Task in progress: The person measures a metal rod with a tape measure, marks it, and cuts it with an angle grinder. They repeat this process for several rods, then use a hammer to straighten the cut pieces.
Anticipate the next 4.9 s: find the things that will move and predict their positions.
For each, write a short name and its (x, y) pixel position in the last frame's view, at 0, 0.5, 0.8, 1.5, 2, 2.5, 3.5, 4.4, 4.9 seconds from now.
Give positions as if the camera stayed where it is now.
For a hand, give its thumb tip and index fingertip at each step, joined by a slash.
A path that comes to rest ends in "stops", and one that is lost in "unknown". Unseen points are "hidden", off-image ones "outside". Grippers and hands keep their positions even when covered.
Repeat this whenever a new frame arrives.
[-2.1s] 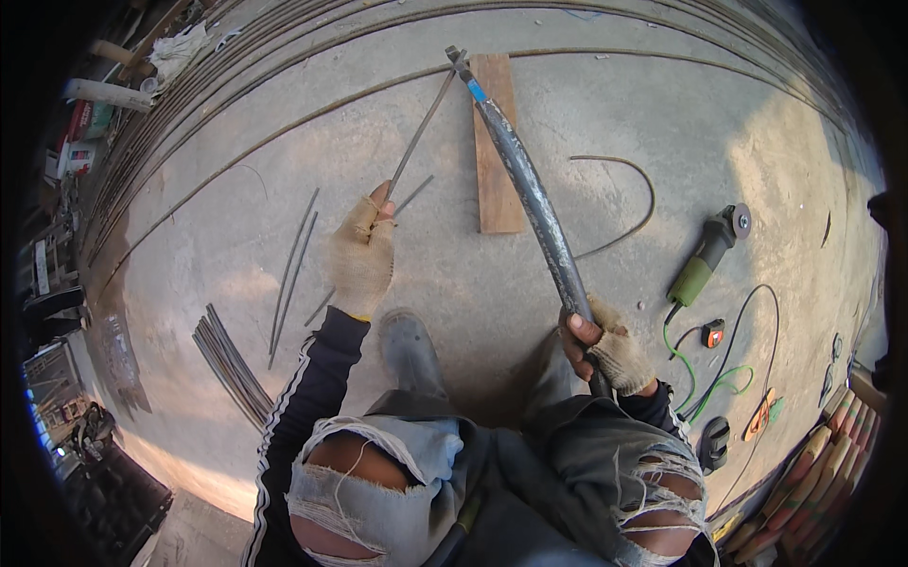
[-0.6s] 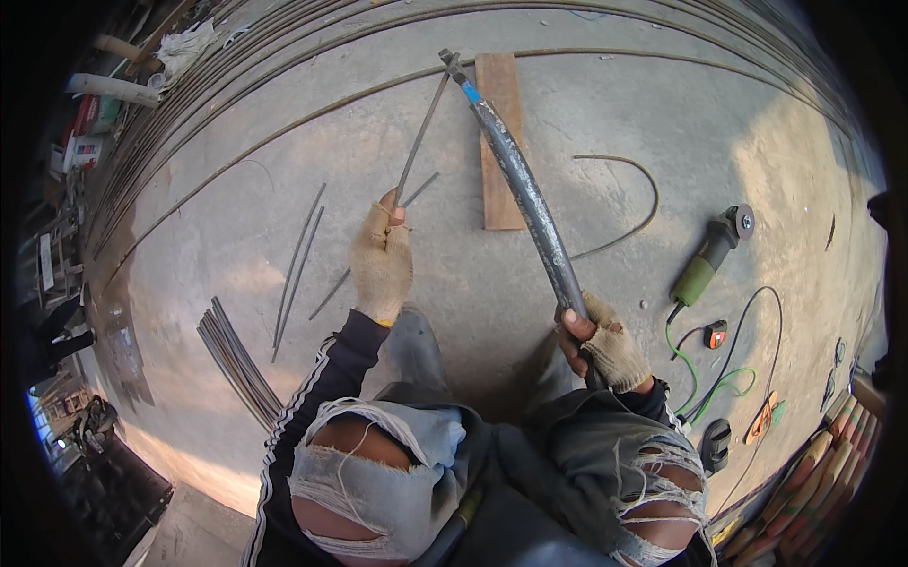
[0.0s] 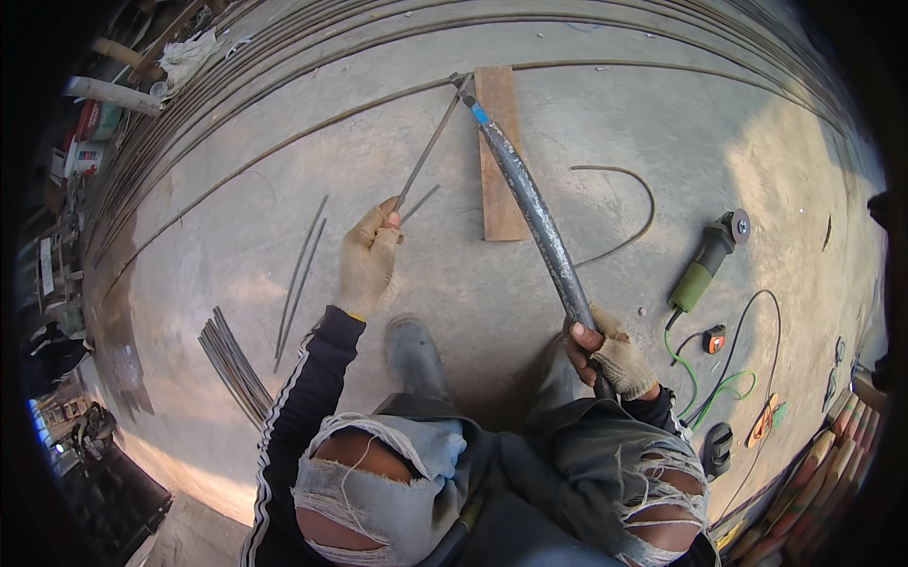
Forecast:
long metal-handled hammer with blue tape: (541, 224) (540, 223) (539, 223) (536, 222) (560, 216) (558, 218) (542, 226) (547, 226) (551, 229)
short cut metal rod: (416, 170) (419, 171) (418, 171) (418, 172) (335, 165) (298, 185) (280, 196) (245, 285) (245, 285)
short cut metal rod: (407, 215) (407, 215) (407, 215) (407, 215) (407, 215) (407, 215) (407, 215) (361, 262) (338, 267)
left hand: (399, 215)/(396, 202) (405, 212)/(403, 199) (408, 215)/(403, 202) (409, 217)/(405, 203) (328, 195)/(328, 186) (299, 185)/(300, 172) (285, 208)/(287, 200) (354, 286)/(355, 300) (322, 267)/(333, 269)

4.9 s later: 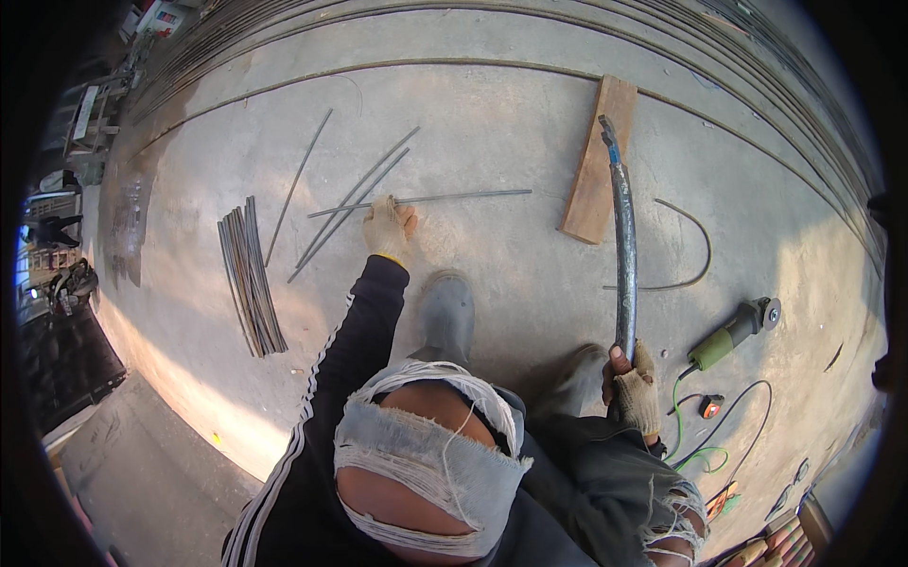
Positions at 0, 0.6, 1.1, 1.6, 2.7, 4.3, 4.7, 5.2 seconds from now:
long metal-handled hammer with blue tape: (626, 247) (616, 236) (612, 240) (613, 240) (610, 246) (603, 251) (602, 245) (609, 245)
short cut metal rod: (418, 198) (450, 114) (506, 131) (509, 133) (532, 148) stops
left hand: (383, 194)/(393, 200) (448, 106)/(459, 115) (503, 132)/(499, 135) (506, 135)/(498, 125) (529, 148)/(519, 150) (524, 152)/(522, 158) (522, 144)/(523, 154) (526, 141)/(530, 155)

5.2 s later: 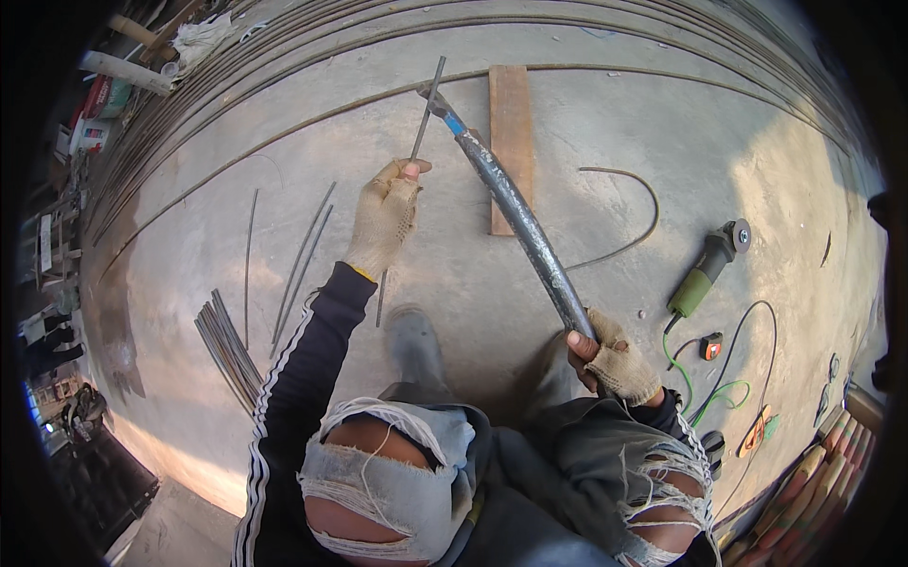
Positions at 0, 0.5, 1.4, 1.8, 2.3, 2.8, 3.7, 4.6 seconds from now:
long metal-handled hammer with blue tape: (529, 232) (537, 227) (568, 204) (568, 211) (557, 218) (548, 224) (540, 234) (525, 245)
short cut metal rod: (409, 173) (416, 183) (434, 144) (437, 137) (456, 126) (462, 118) (463, 107) (440, 107)
left hand: (416, 165)/(429, 175) (425, 175)/(436, 185) (389, 222)/(405, 228) (388, 224)/(397, 225) (407, 203)/(409, 204) (422, 191)/(429, 197) (427, 181)/(433, 189) (410, 196)/(424, 208)
right hand: (567, 333)/(573, 341) (568, 331)/(574, 341) (587, 298)/(581, 317) (591, 297)/(578, 317) (583, 307)/(578, 322) (577, 318)/(576, 331) (569, 328)/(572, 341) (558, 332)/(557, 341)

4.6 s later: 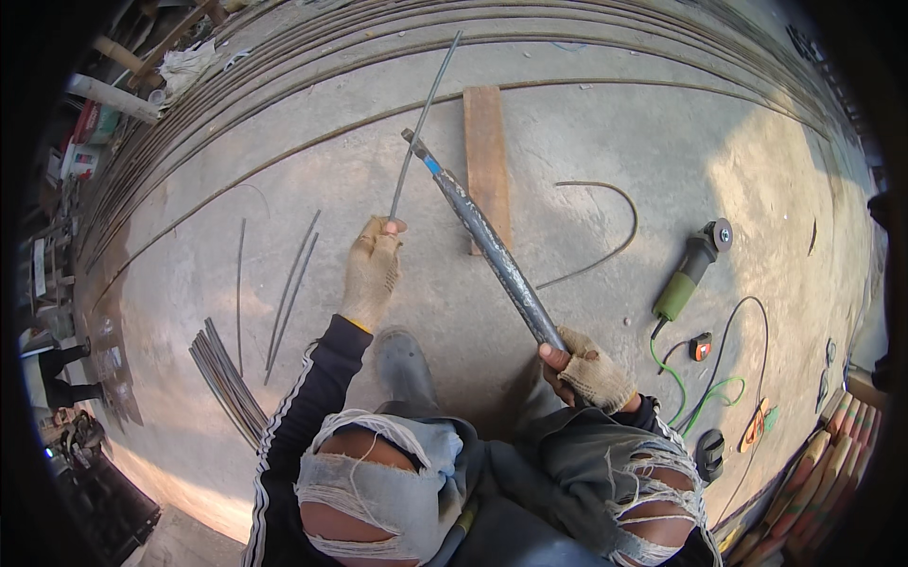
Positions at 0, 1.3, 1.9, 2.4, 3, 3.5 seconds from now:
long metal-handled hammer with blue tape: (504, 264) (560, 284) stops
short cut metal rod: (416, 135) (392, 209) (339, 205) (316, 197) (296, 182) (288, 190)
left hand: (391, 222)/(405, 233) (422, 199)/(427, 218) (346, 209)/(360, 208) (303, 207)/(326, 192) (280, 186)/(299, 177) (274, 194)/(297, 178)
right hand: (540, 346)/(541, 354) (574, 368)/(589, 379) (571, 367)/(583, 374) (570, 368)/(580, 376) unknown

